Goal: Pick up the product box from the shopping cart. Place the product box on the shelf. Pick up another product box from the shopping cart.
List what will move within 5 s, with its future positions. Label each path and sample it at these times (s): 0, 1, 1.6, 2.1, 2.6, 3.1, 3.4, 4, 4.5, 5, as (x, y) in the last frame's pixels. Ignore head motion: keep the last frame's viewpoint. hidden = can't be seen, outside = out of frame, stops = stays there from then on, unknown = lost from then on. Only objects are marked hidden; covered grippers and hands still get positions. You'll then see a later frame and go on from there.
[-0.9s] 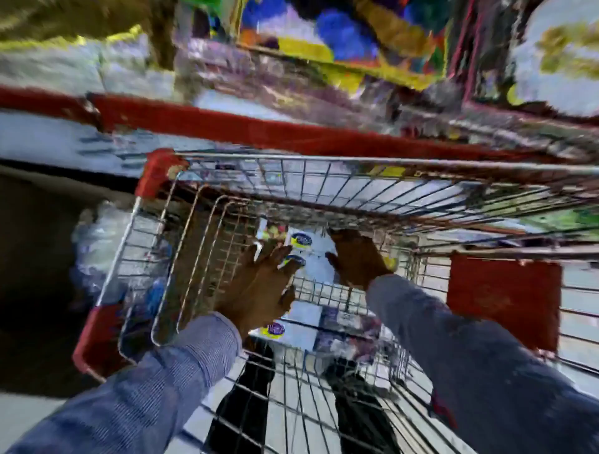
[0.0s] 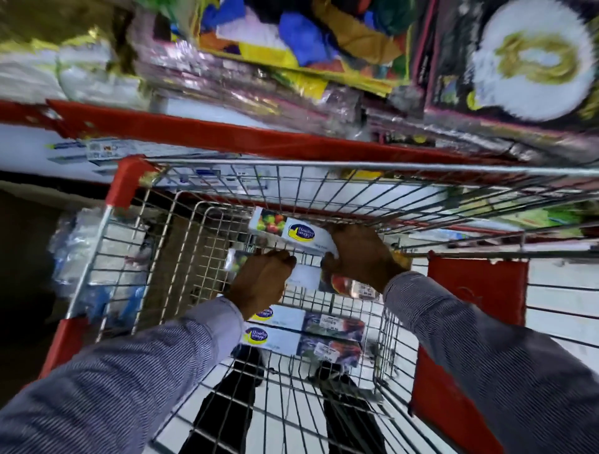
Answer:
light blue wrap box with purple end: (295, 320) (295, 320) (295, 320) (295, 320) (295, 320) (295, 320) (295, 320) (295, 320) (291, 313) (315, 279)

